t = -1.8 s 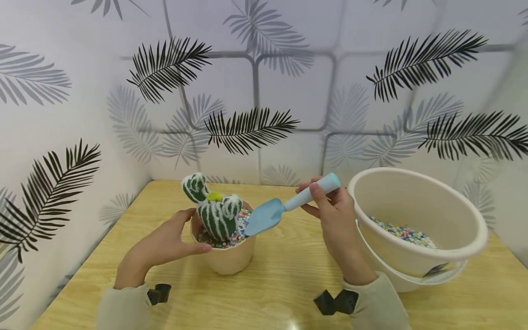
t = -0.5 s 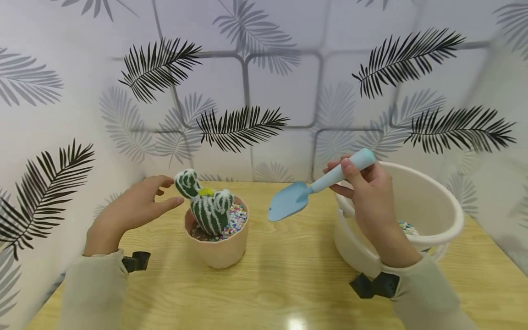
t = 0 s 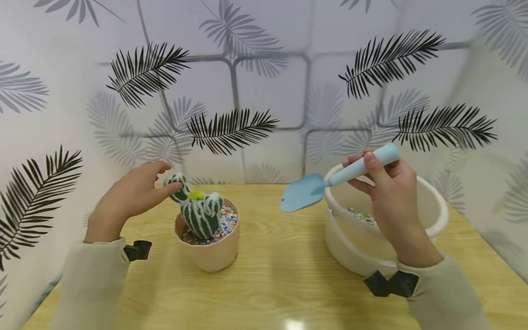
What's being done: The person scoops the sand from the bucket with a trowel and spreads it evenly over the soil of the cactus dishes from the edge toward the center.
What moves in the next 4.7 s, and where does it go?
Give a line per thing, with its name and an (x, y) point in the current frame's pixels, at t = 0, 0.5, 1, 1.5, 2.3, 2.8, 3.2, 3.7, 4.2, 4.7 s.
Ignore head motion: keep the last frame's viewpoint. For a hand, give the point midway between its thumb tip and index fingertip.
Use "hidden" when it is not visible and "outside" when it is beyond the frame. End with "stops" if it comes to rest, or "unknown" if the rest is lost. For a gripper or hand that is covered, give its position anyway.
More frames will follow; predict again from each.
light blue trowel: (332, 180) (359, 176) (383, 175) (411, 178) (421, 190) (416, 196) (413, 200) (407, 204) (403, 206) (390, 203)
left hand: (186, 175) (214, 173) (243, 173) (272, 177) (299, 186) (317, 191) (328, 190) (331, 195) stops
right hand: (357, 155) (388, 153) (414, 154) (442, 157) (444, 168) (433, 173) (426, 175) (409, 178) (401, 181) (388, 172)

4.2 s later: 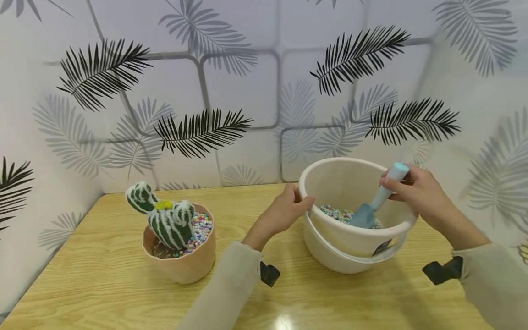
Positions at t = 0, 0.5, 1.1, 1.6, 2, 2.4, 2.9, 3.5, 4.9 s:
light blue trowel: (376, 202) (364, 200) (371, 186) (371, 189) (366, 186) (364, 187) (362, 185) (359, 194) (360, 208)
right hand: (373, 177) (360, 169) (363, 158) (362, 161) (360, 160) (361, 161) (357, 159) (348, 170) (346, 176)

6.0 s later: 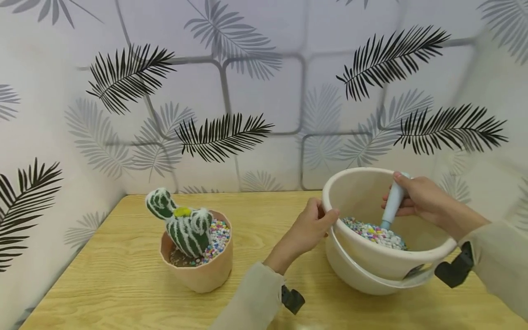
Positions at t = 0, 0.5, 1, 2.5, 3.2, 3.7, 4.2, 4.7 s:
light blue trowel: (388, 218) (386, 219) (387, 218) (385, 197) (387, 192) (390, 188) (396, 186) (395, 184)
left hand: (330, 208) (328, 199) (328, 204) (328, 204) (329, 204) (328, 204) (325, 202) (309, 198)
right hand: (380, 181) (380, 178) (384, 177) (410, 161) (417, 158) (426, 155) (437, 157) (437, 158)

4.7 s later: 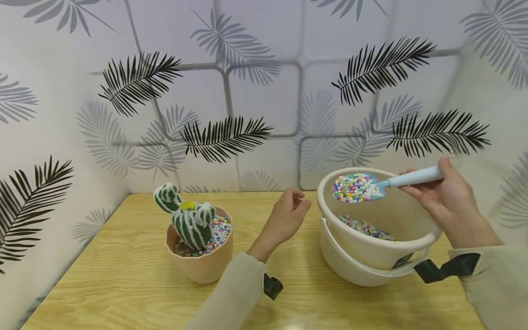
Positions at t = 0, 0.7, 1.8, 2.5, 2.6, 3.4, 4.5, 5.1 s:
light blue trowel: (386, 183) (370, 184) (340, 185) (323, 187) (318, 188) (299, 192) (276, 195) (268, 203)
left hand: (306, 195) (287, 188) (255, 176) (233, 169) (230, 168) (201, 161) (163, 165) (155, 178)
right hand: (424, 158) (411, 159) (378, 163) (361, 165) (357, 165) (338, 166) (315, 169) (307, 176)

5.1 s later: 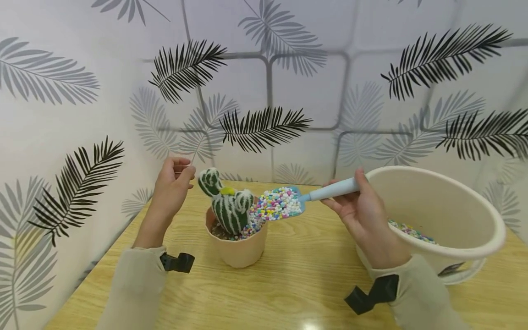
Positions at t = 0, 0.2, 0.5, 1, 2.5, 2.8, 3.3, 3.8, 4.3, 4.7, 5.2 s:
light blue trowel: (307, 197) (304, 200) (301, 204) (296, 211) (292, 217) (291, 217) (291, 218) (290, 217) (290, 216) (292, 211) (293, 209)
left hand: (199, 164) (197, 167) (199, 174) (203, 184) (220, 203) (221, 210) (218, 216) (219, 219) (219, 220) (224, 221) (224, 221)
right hand: (350, 171) (348, 173) (343, 179) (335, 186) (331, 191) (328, 192) (326, 191) (325, 191) (321, 191) (319, 186) (319, 185)

